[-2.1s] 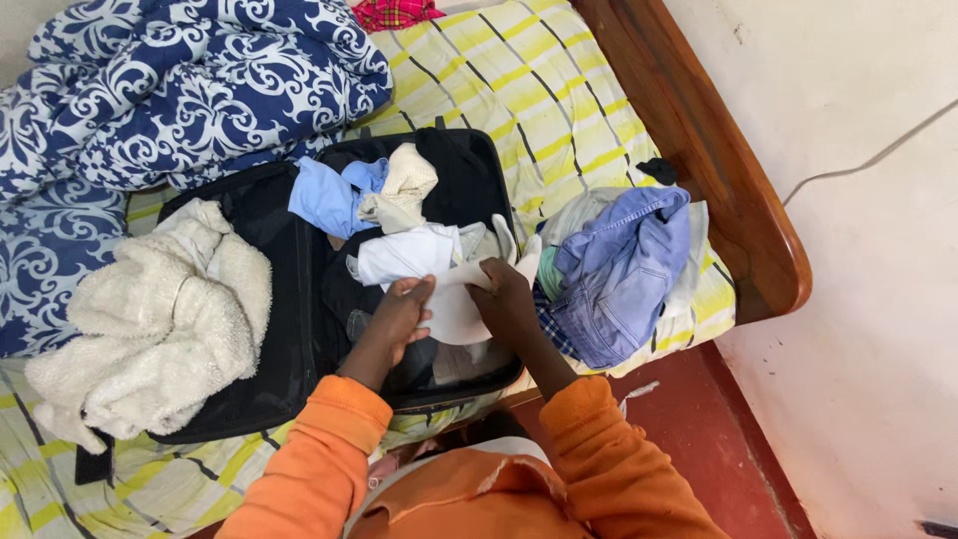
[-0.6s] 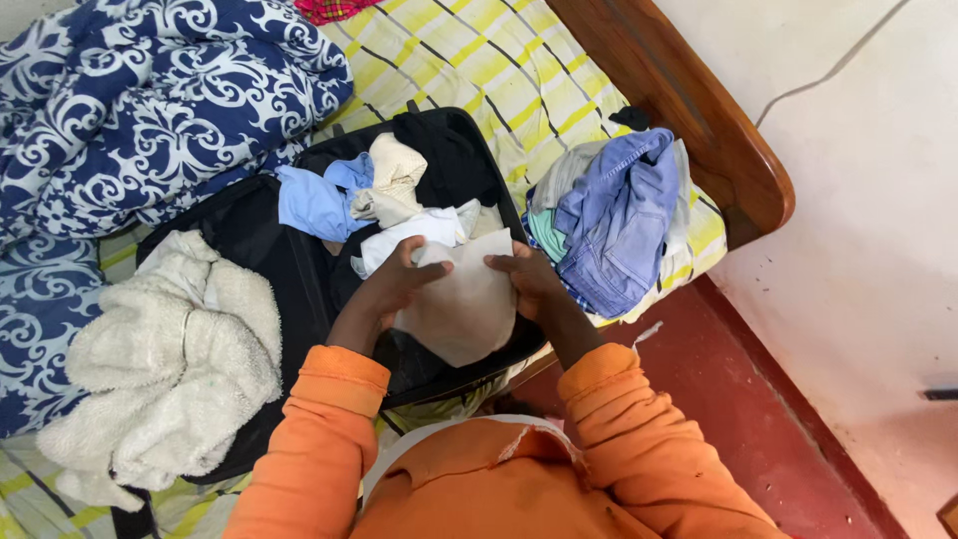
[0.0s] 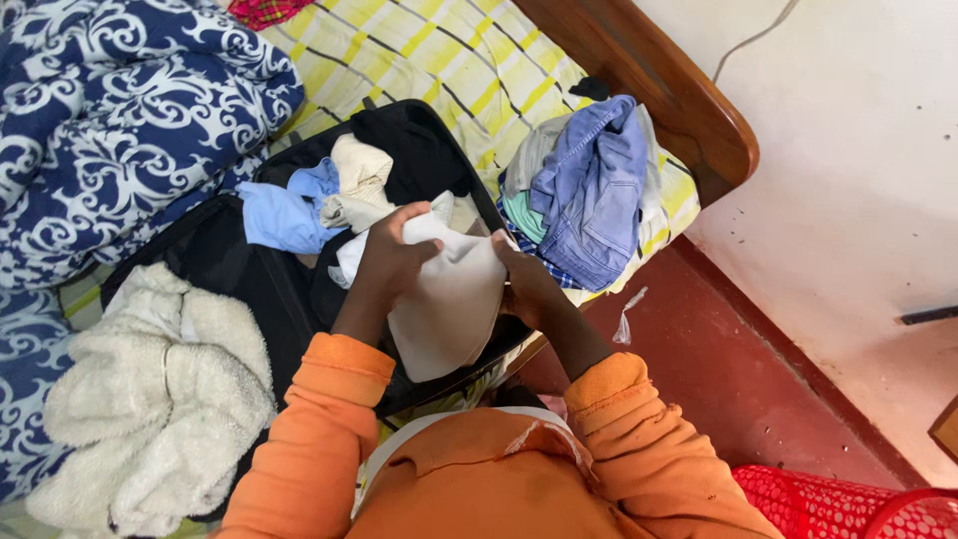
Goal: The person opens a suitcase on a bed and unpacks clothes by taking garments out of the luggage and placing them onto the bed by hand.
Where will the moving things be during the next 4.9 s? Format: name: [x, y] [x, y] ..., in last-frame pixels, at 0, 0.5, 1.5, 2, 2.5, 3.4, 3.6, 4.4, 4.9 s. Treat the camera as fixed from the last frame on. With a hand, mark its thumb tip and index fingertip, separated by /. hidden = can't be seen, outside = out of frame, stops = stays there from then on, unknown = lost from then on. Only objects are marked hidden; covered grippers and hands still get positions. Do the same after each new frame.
light grey trousers: [449, 307] [448, 282] [462, 264] [446, 263] [430, 264] [437, 274] [438, 251] [447, 206] [431, 247]
left hand: [440, 249]/[432, 211] [438, 235]/[402, 227] [440, 247]/[406, 221] [466, 269]/[419, 206] [421, 248]/[404, 217] [429, 256]/[417, 220] [432, 268]/[388, 211] [436, 260]/[410, 220] [387, 230]/[382, 205]
right hand: [499, 237]/[477, 256] [477, 234]/[470, 219] [465, 232]/[459, 233] [447, 227]/[432, 244] [427, 253]/[425, 256] [454, 260]/[461, 256] [475, 234]/[477, 235] [485, 205]/[470, 210] [465, 248]/[495, 219]

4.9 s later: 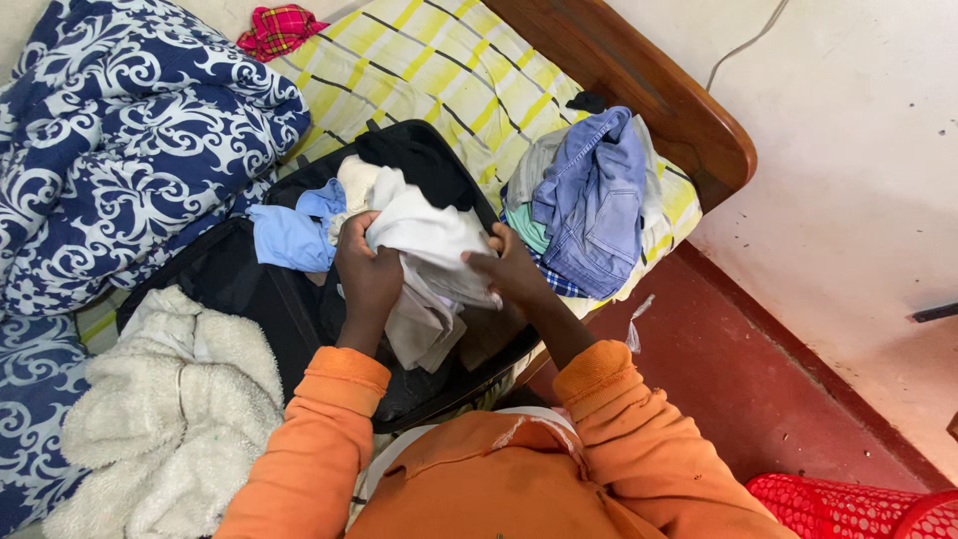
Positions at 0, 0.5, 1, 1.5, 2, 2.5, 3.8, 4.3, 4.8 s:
light grey trousers: [431, 258] [433, 256] [450, 232] [470, 221] [477, 219] [434, 197] [419, 204] [437, 206] [454, 200]
left hand: [387, 243]/[382, 218] [424, 244]/[413, 217] [458, 274]/[406, 217] [481, 309]/[449, 243] [463, 284]/[449, 256] [450, 245]/[441, 227] [438, 245]/[422, 214] [438, 246]/[436, 219] [451, 246]/[450, 212]
right hand: [465, 257]/[494, 228] [427, 298]/[441, 249] [467, 253]/[465, 246] [472, 242]/[470, 229] [461, 259]/[470, 240] [443, 321]/[471, 249] [471, 274]/[474, 247] [464, 296]/[480, 257] [464, 290]/[488, 242]

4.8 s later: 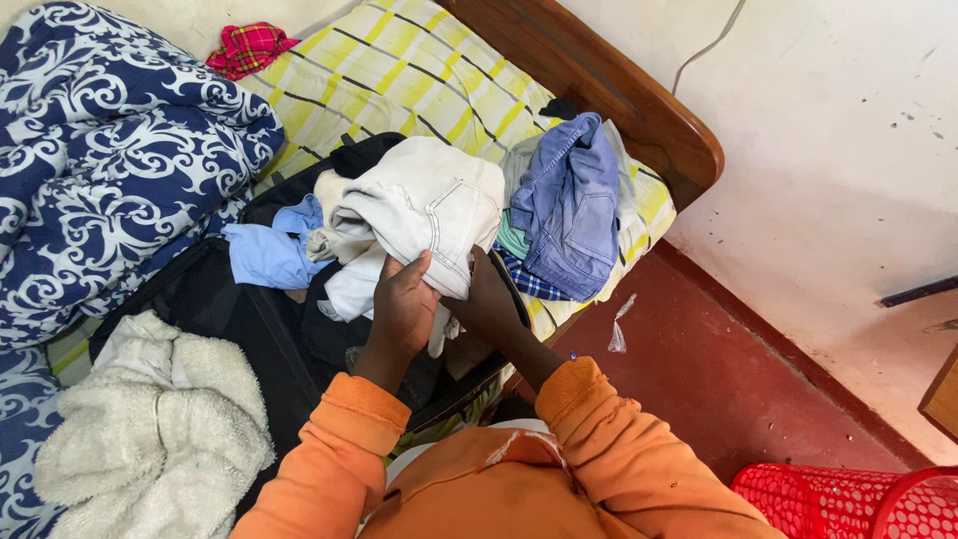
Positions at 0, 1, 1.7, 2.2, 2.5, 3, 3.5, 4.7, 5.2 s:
light grey trousers: [427, 210] [437, 246] [490, 240] [528, 211] [555, 186] [592, 160] [580, 138] [543, 151] [543, 151]
left hand: [425, 255]/[423, 221] [426, 262]/[446, 249] [434, 260]/[439, 260] [523, 183]/[507, 181] [580, 143]/[548, 137] [615, 123]/[589, 122] [598, 121]/[573, 125] [479, 214]/[472, 207] [378, 298]/[370, 285]
right hand: [441, 298]/[464, 250] [477, 292]/[476, 268] [533, 263]/[538, 244] [595, 214]/[600, 195] [627, 180]/[630, 164] [676, 133]/[681, 113] [619, 146]/[652, 110] [544, 212]/[537, 214] [471, 261]/[467, 252]

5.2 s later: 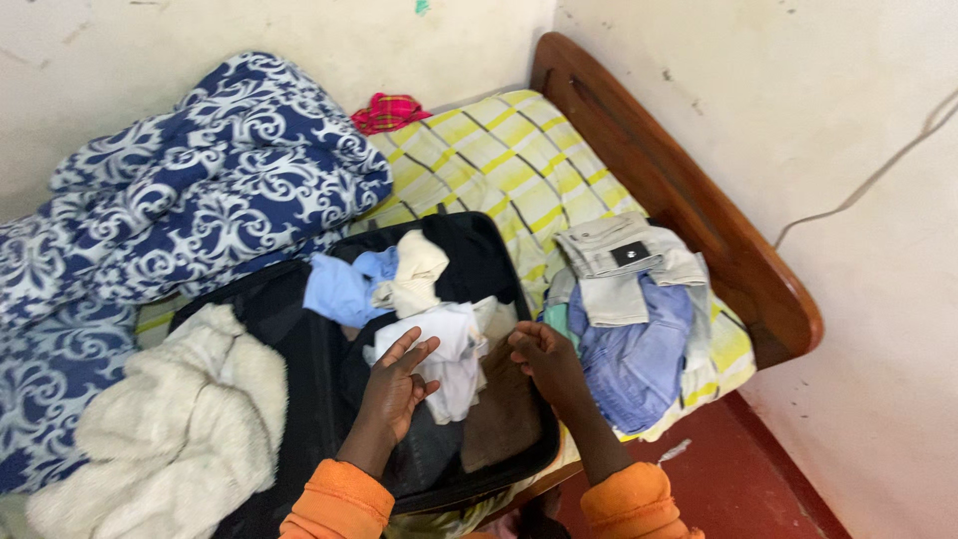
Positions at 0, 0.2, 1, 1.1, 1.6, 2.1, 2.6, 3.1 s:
white garment: [443, 350] [443, 350] [443, 350] [443, 350] [443, 350] [443, 350] [432, 333] [424, 335]
left hand: [422, 347]/[420, 332] [379, 356]/[373, 337] [334, 346]/[337, 336] [333, 344]/[339, 336] [361, 332]/[368, 326] [377, 334]/[378, 327] [385, 366]/[387, 361] [423, 371]/[409, 343]
right hand: [515, 338]/[515, 328] [491, 343]/[492, 331] [475, 335]/[473, 332] [475, 332]/[470, 329] [463, 326]/[458, 323] [457, 327]/[455, 327] [442, 340]/[434, 335] [432, 343]/[411, 343]

